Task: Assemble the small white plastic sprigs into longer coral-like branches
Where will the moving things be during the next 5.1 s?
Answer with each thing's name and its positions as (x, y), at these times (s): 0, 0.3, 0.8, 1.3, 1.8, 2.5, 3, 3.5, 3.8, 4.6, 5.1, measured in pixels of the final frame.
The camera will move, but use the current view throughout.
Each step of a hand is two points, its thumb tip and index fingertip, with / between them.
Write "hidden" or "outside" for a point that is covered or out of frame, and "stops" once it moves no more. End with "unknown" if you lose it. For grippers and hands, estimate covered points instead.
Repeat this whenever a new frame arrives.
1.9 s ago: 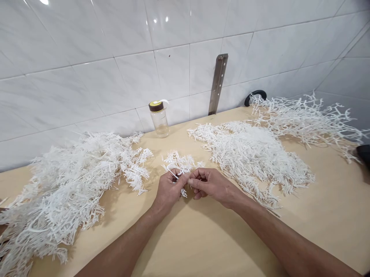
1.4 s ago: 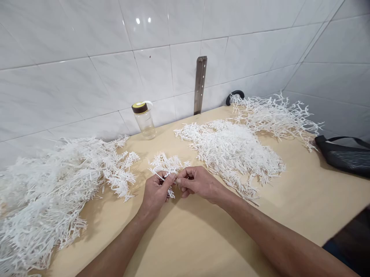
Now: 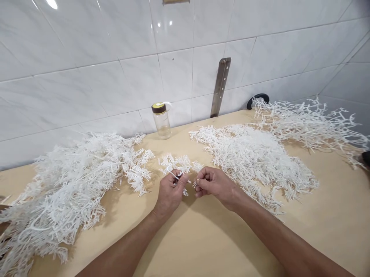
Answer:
white plastic branch with sprigs: (183, 183) (182, 184) (183, 184) (183, 185) (183, 185) (181, 185) (176, 180) (178, 182) (178, 182) (177, 180) (175, 175)
left hand: (189, 174)/(185, 183) (188, 173)/(185, 183) (188, 174)/(186, 183) (189, 175)/(187, 183) (189, 175)/(187, 183) (187, 174)/(184, 183) (183, 170)/(180, 180) (185, 171)/(181, 180) (184, 171)/(181, 180) (180, 166)/(180, 177) (173, 160)/(180, 165)
right hand: (194, 182)/(197, 180) (190, 180)/(191, 184) (190, 182)/(192, 186) (190, 182)/(190, 185) (191, 182)/(191, 187) (190, 183)/(191, 189) (196, 190)/(196, 194) (194, 194)/(191, 198) (195, 192)/(194, 200) (236, 160)/(231, 159) (186, 192)/(184, 193)

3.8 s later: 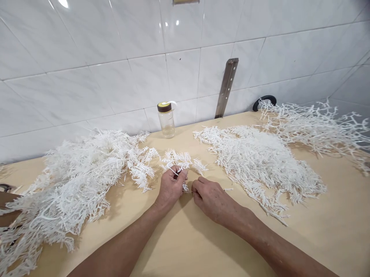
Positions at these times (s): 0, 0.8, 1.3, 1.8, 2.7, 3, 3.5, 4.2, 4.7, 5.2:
white plastic branch with sprigs: (182, 180) (181, 177) (179, 173) (183, 171) (188, 173) (190, 170) (191, 171) (190, 173) (184, 172) (188, 175)
left hand: (188, 169)/(184, 178) (184, 164)/(184, 175) (177, 158)/(184, 163) (181, 160)/(188, 165) (187, 165)/(188, 168) (187, 166)/(189, 166) (187, 164)/(189, 172) (189, 166)/(190, 176) (188, 167)/(185, 171) (193, 168)/(188, 169)
right hand: (198, 191)/(197, 198) (241, 160)/(236, 160) (189, 190)/(187, 192) (241, 178)/(245, 186) (196, 171)/(196, 180) (197, 168)/(197, 175) (197, 168)/(198, 174) (194, 169)/(196, 175) (192, 176)/(190, 177) (193, 175)/(187, 170)

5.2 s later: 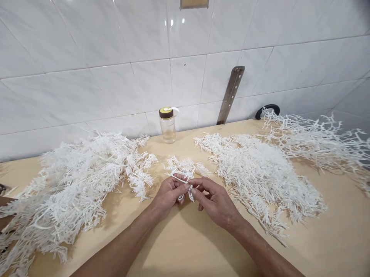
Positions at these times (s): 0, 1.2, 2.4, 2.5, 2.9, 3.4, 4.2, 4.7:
white plastic branch with sprigs: (187, 189) (187, 192) (193, 187) (193, 187) (196, 187) (194, 185) (191, 187) (192, 191)
left hand: (193, 183)/(187, 181) (191, 183)/(187, 184) (192, 184)/(186, 187) (191, 187)/(187, 186) (190, 197)/(199, 184) (191, 187)/(193, 190) (190, 182)/(188, 189) (192, 189)/(193, 194)
right hand: (193, 190)/(187, 183) (193, 193)/(189, 193) (198, 187)/(200, 193) (198, 186)/(201, 193) (199, 183)/(199, 192) (198, 186)/(200, 196) (197, 188)/(197, 194) (198, 186)/(195, 185)

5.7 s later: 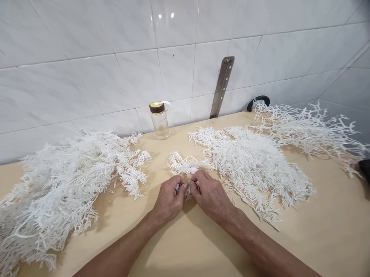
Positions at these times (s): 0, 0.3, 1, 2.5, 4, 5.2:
left hand: (186, 184)/(186, 191) (189, 187)/(189, 194) (189, 185)/(190, 189) (187, 188)/(188, 194) (188, 189)/(188, 195) (184, 178)/(183, 184)
right hand: (194, 180)/(193, 185) (205, 173)/(206, 175) (193, 183)/(190, 185) (193, 185)/(194, 185) (191, 188)/(192, 188) (190, 183)/(191, 188)

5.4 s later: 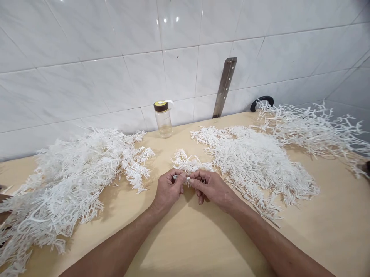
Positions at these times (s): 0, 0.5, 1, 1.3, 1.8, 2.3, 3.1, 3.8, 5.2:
right hand: (190, 179)/(189, 182) (192, 175)/(196, 183) (194, 175)/(195, 183) (193, 177)/(194, 182) (194, 178)/(192, 182) (193, 180)/(192, 182) (196, 178)/(198, 178) (191, 178)/(193, 183) (190, 181)/(191, 183)

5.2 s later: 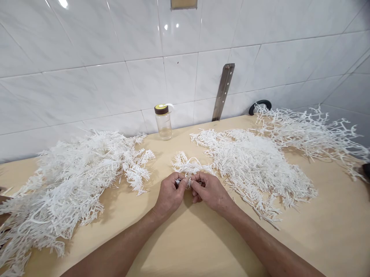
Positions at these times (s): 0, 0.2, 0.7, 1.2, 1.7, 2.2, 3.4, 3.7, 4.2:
left hand: (188, 178)/(187, 184) (188, 179)/(187, 185) (188, 179)/(188, 185) (187, 180)/(188, 184) (186, 181)/(188, 185) (184, 182)/(186, 187) (184, 174)/(183, 179) (182, 171)/(182, 177) (181, 168)/(182, 174)

